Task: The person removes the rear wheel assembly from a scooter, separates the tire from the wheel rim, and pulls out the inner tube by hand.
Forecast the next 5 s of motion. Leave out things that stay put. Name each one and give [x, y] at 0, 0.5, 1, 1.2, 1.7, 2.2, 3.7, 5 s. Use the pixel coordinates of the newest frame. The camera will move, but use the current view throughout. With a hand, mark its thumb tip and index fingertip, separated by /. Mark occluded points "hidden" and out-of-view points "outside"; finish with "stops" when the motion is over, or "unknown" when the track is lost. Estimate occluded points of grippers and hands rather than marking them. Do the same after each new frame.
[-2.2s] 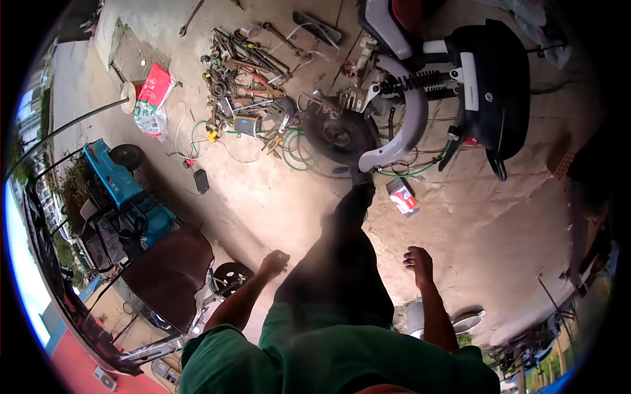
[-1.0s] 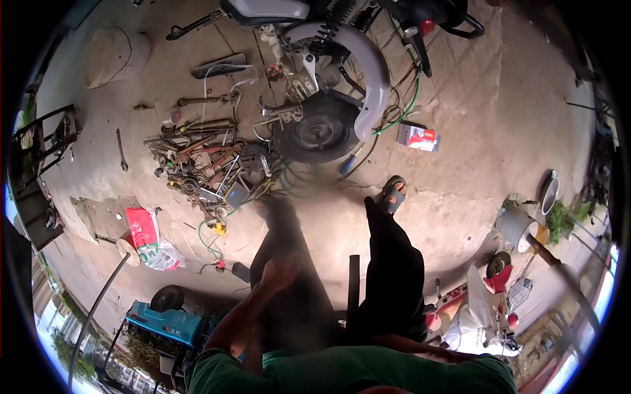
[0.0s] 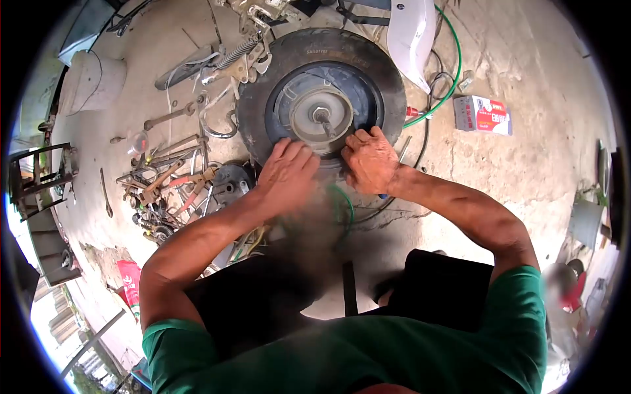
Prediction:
left hand: [313, 182]/[316, 160] [310, 183]/[312, 169] [308, 183]/[311, 170] [308, 181]/[311, 170] [303, 177]/[308, 171] [304, 177]/[309, 171] [321, 181]/[320, 174] [318, 174]/[318, 168]
right hand: [353, 177]/[352, 155] [345, 174]/[360, 168] [356, 186]/[360, 173] [336, 175]/[348, 169] [345, 162]/[351, 163] [338, 163]/[343, 164] [339, 154]/[342, 159] [333, 134]/[331, 136]

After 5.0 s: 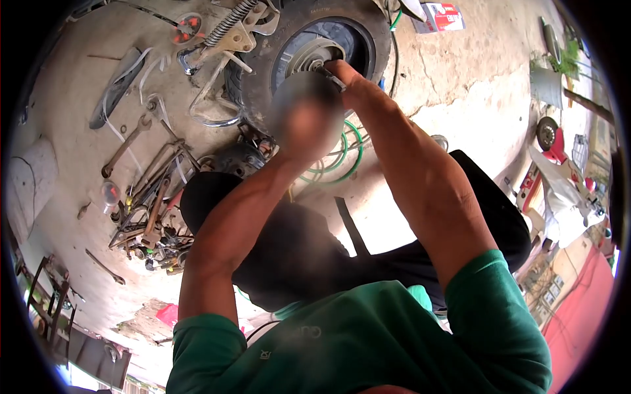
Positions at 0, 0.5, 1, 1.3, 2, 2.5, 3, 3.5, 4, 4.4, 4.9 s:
scooter wheel with black tire: [313, 59] [314, 62] [310, 63] [308, 61] [307, 64] [307, 67] [305, 67] [305, 65] [304, 72] stops
left hand: [333, 116]/[330, 111] [330, 110]/[329, 108] [321, 121]/[322, 117] [317, 121]/[319, 115] [325, 129]/[321, 116] [326, 130]/[324, 119] [209, 122]/[222, 115] [234, 100]/[247, 83] [233, 107]/[243, 88] [231, 107]/[243, 91] [246, 113]/[257, 95]

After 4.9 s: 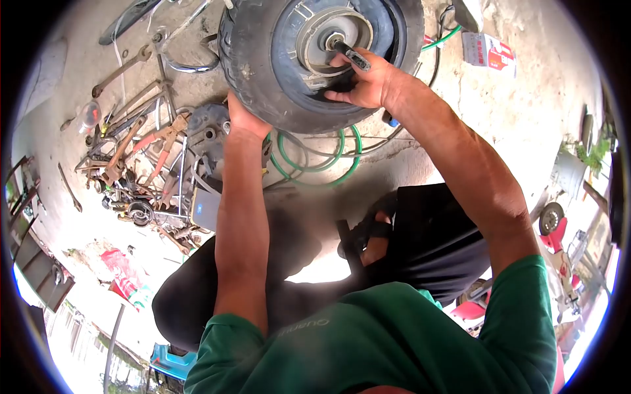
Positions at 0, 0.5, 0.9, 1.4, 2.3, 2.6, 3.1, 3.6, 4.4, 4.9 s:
scooter wheel with black tire: [323, 44] [326, 43] [349, 35] [369, 44] [343, 54] [304, 35] [326, 22] [328, 21] [334, 23] [339, 21]
left hand: [239, 70]/[261, 56] [243, 71]/[265, 57] [282, 77]/[301, 61] [301, 14]/[296, 53] [289, 51]/[296, 52] [315, 29]/[332, 45] [326, 57]/[318, 7] [327, 61]/[320, 7] [335, 63]/[329, 10] [339, 63]/[330, 9]
right hand: [327, 59]/[324, 59] [336, 50]/[329, 57] [373, 35]/[357, 47] [363, 78]/[338, 80] [378, 98]/[360, 92] unknown

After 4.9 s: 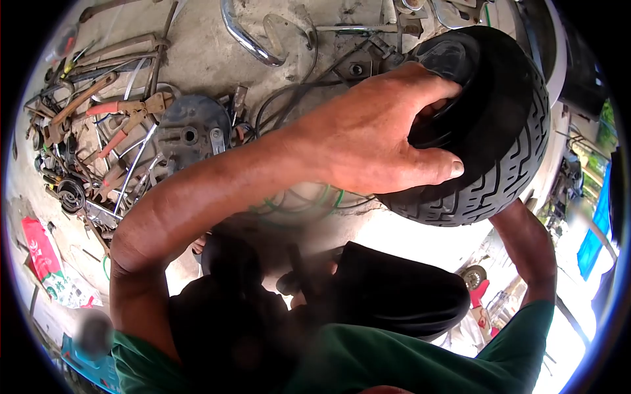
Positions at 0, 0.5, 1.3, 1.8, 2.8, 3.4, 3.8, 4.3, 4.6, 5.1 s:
scooter wheel with black tire: [463, 124] [491, 141] [410, 81] [410, 82] [451, 119] [443, 113] [443, 112] [468, 105] [453, 92] [457, 98]
left hand: [451, 170]/[448, 95] [438, 155]/[446, 87] [274, 75]/[301, 44] [313, 93]/[315, 66] [385, 134]/[401, 98] [399, 140]/[394, 109] [390, 137]/[391, 115] [366, 118]/[392, 103] [341, 113]/[362, 54] [429, 141]/[431, 7]

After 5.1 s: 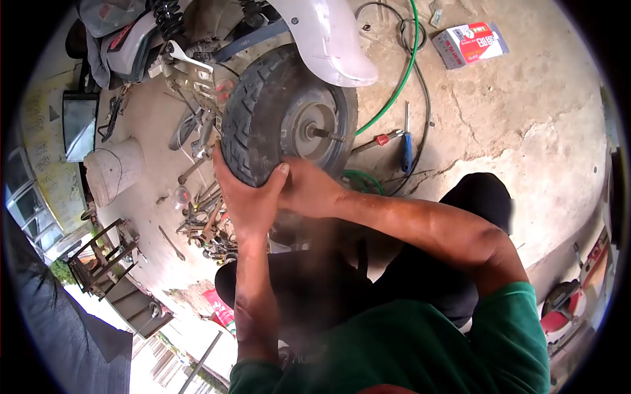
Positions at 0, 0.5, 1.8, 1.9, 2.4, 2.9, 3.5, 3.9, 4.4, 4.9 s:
scooter wheel with black tire: [289, 122] [290, 124] [301, 138] [299, 136] [291, 133] [290, 121] [287, 127] [285, 126] [280, 126] [278, 130]
dark rubber inner tube: hidden hidden [332, 149] [327, 150] [329, 135] [330, 120] [322, 119] [327, 123] [324, 122] [335, 123]
left hand: [280, 170]/[220, 149] [282, 173]/[220, 150] [308, 182]/[242, 159] [301, 182]/[240, 160] [295, 179]/[234, 157] [290, 161]/[233, 150] [286, 165]/[243, 153] [288, 169]/[245, 158] [274, 170]/[238, 149] [269, 167]/[244, 145]
right hand: [267, 194]/[276, 180] [294, 161]/[283, 162] [344, 141]/[341, 133] [345, 143]/[340, 133] [359, 127]/[359, 115] [346, 145]/[363, 110] [308, 142]/[338, 113] [307, 134]/[327, 127] [304, 132]/[327, 128] [316, 132]/[338, 130]

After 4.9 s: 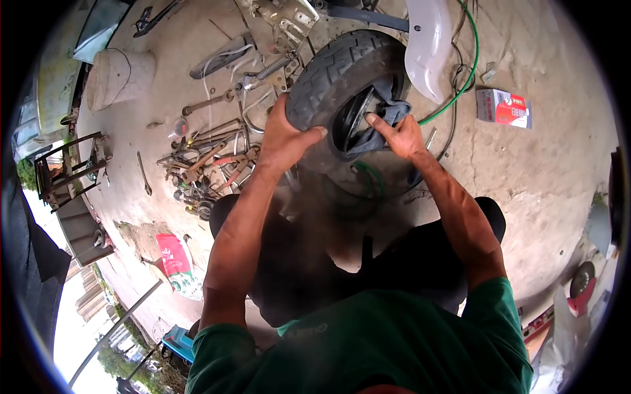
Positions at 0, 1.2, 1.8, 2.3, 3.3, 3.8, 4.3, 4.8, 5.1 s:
scooter wheel with black tire: [345, 100] [333, 97] [331, 97] [331, 96] [338, 95] [336, 91] [333, 89] stops
dark rubber inner tube: [384, 118] [395, 130] [368, 136] [371, 138] [359, 138] [357, 132] [361, 131] [353, 127] [358, 122]
right hand: [368, 118]/[380, 125] [396, 137]/[404, 136] [368, 144]/[367, 119] [386, 152]/[379, 130] [361, 145]/[350, 129] [348, 136]/[346, 126] [357, 134]/[356, 126] [348, 129]/[349, 127] [343, 127]/[349, 129]

